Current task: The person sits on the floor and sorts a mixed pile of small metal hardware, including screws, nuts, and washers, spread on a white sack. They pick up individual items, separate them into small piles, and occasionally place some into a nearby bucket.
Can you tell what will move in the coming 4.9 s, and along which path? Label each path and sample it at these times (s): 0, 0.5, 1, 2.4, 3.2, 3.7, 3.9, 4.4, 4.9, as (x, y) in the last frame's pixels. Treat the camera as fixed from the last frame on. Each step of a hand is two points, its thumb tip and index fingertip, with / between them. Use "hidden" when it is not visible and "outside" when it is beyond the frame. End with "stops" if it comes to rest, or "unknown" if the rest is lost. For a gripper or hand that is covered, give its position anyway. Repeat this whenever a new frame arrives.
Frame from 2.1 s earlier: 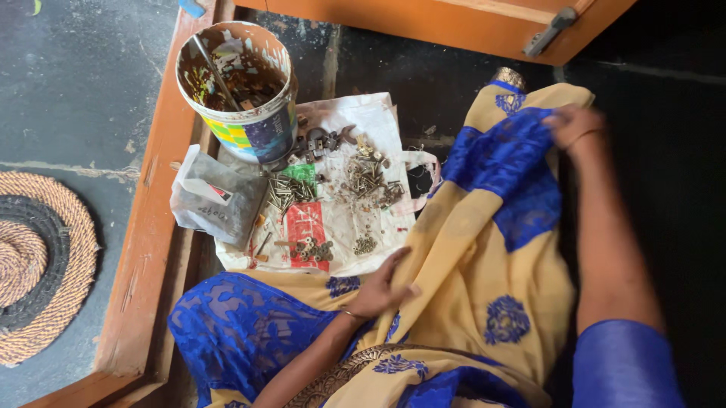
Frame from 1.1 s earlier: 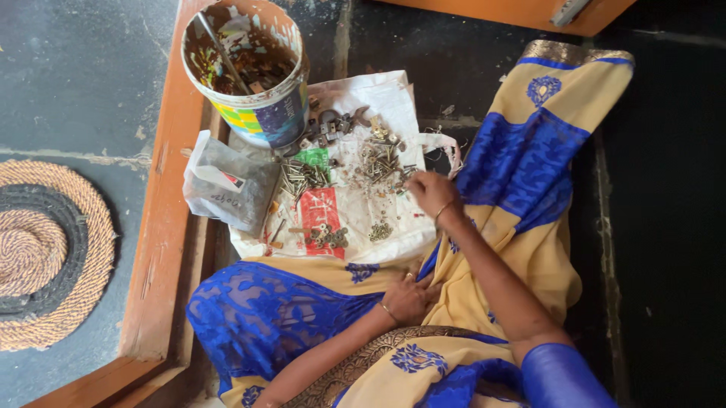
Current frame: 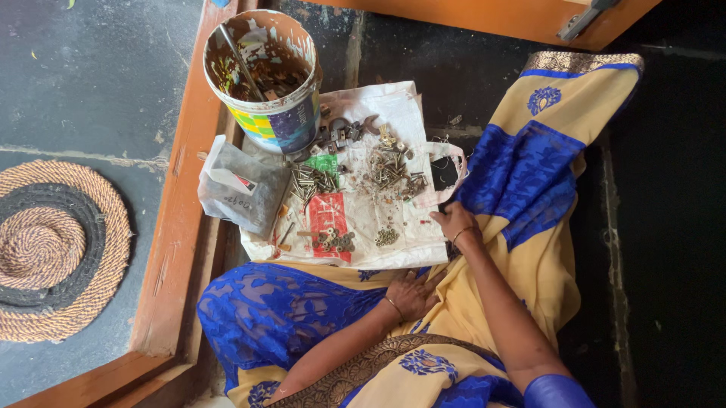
left hand: (437, 299)/(443, 270) (436, 301)/(439, 274) (432, 297)/(434, 268) (310, 195)/(311, 192) (418, 290)/(425, 259) (416, 284)/(425, 264) (400, 261)/(407, 252) (397, 252)/(391, 255) (398, 255)/(388, 259)
right hand: (430, 213)/(448, 210) (425, 206)/(425, 202) (435, 208)/(435, 207) (468, 166)/(476, 175) (412, 203)/(421, 207) (416, 190)/(419, 189) (425, 191)/(426, 189) (387, 154)/(388, 155) (404, 174)/(404, 171)

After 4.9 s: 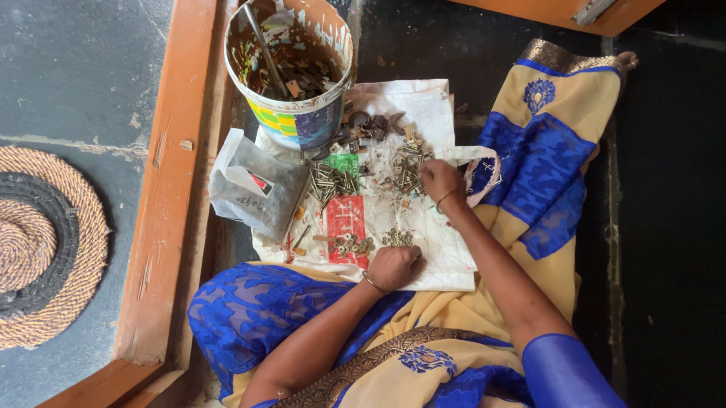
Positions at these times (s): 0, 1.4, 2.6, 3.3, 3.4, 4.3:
metal screw: hidden (422, 181) (403, 193) (308, 179) hidden hidden
metal screw: hidden hidden hidden hidden (425, 165) (401, 190)
left hand: (423, 260)/(412, 263) (376, 214)/(374, 217) (389, 216)/(386, 204) (314, 182)/(315, 177) (315, 183)/(303, 172) (365, 201)/(366, 193)
right hand: (423, 174)/(422, 170) (425, 182)/(424, 179) (399, 196)/(403, 193) (427, 168)/(429, 171) (422, 168)/(429, 170) (404, 190)/(404, 189)

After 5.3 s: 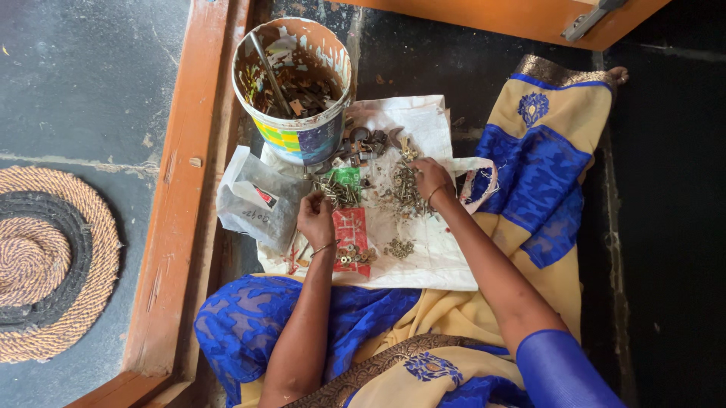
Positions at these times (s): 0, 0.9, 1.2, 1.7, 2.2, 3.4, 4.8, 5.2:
metal screw: hidden (394, 200) (380, 212) (317, 193) (313, 190) hidden hidden hidden
metal screw: hidden hidden hidden hidden (431, 182) (383, 213) (317, 201) (319, 202)
left hand: (326, 197)/(320, 191) (371, 214)/(370, 199) (372, 216)/(375, 211) (318, 194)/(317, 189) (312, 193)/(312, 187) (371, 216)/(373, 212) (324, 197)/(323, 191) (326, 198)/(324, 192)
right hand: (419, 173)/(410, 164) (397, 204)/(401, 195) (386, 216)/(388, 207) (433, 192)/(427, 180) (431, 188)/(431, 175) (391, 218)/(393, 212) (413, 206)/(409, 199) (437, 198)/(436, 196)

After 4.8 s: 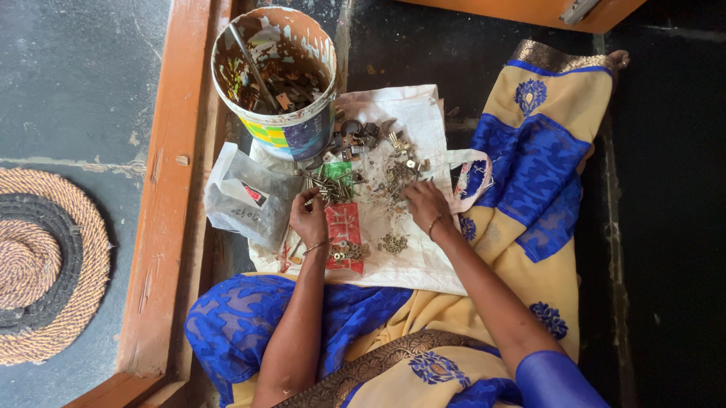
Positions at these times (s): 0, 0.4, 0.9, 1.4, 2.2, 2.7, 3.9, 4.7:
left hand: (317, 196)/(315, 189) (318, 197)/(317, 190) (330, 201)/(331, 196) (431, 281)/(427, 264) stops
right hand: (408, 203)/(403, 195) (432, 194)/(431, 191) (434, 191)/(435, 183) (432, 193)/(432, 186) (427, 189)/(422, 184) (380, 191)/(374, 189) (398, 177)/(399, 174) (386, 143)/(386, 144)

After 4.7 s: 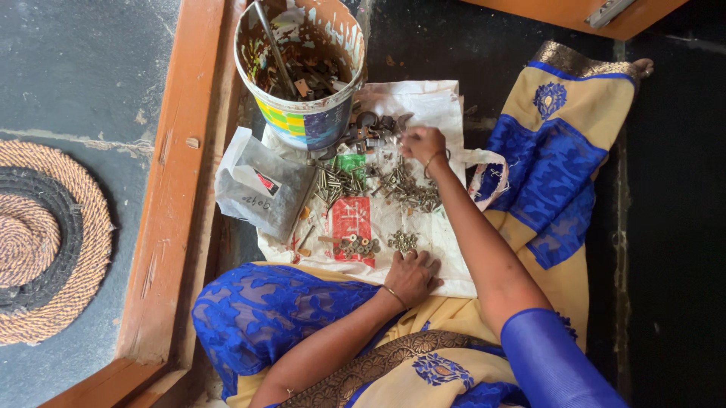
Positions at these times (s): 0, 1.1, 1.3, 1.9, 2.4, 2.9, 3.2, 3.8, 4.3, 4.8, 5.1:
small pale scrap: hidden hidden hidden hidden hidden (421, 145) (433, 141) (444, 145) (484, 36) (467, 40) (467, 40)
small metal bracket: hidden hidden (435, 137) (410, 121) (408, 129) (401, 104) stops
left hand: (440, 281)/(435, 265) (379, 222)/(368, 218) (380, 227)/(368, 225) (369, 234)/(368, 233) stops
right hand: (402, 138)/(402, 138) (423, 148)/(426, 139) (433, 135)/(436, 135) (411, 121)/(417, 124) (410, 134)/(413, 133) (419, 148)/(423, 146) (436, 140)/(437, 140) (448, 149)/(443, 144) (465, 102)/(472, 83) (424, 142)/(425, 142) (408, 156)/(407, 158)

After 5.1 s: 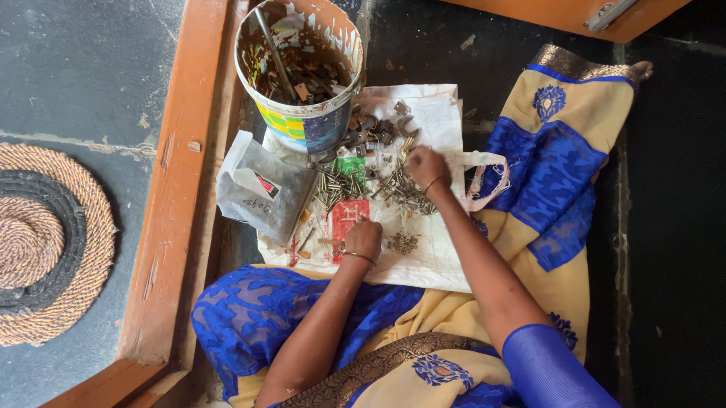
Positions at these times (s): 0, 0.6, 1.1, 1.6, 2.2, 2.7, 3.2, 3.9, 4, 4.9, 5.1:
long metal bolt: hidden (376, 178) (413, 212) (406, 217) (332, 174) hidden hidden hidden hidden hidden hidden
left hand: (372, 232)/(372, 234) (375, 238)/(374, 235) (376, 235)/(371, 226) (400, 230)/(400, 216) (354, 177)/(348, 174) (380, 170)/(385, 169) (391, 201)/(390, 205) (384, 164)/(389, 159) (384, 167)/(387, 160) (404, 211)/(418, 197) (401, 184)/(411, 176)
right hand: (411, 159)/(410, 161) (378, 182)/(375, 178) (410, 216)/(410, 209) (402, 223)/(405, 214) (415, 213)/(414, 212) (415, 213)/(414, 210) (425, 203)/(422, 202) (424, 204)/(421, 204) (424, 204)/(421, 203) (442, 196)/(439, 194) (439, 197)/(437, 195)

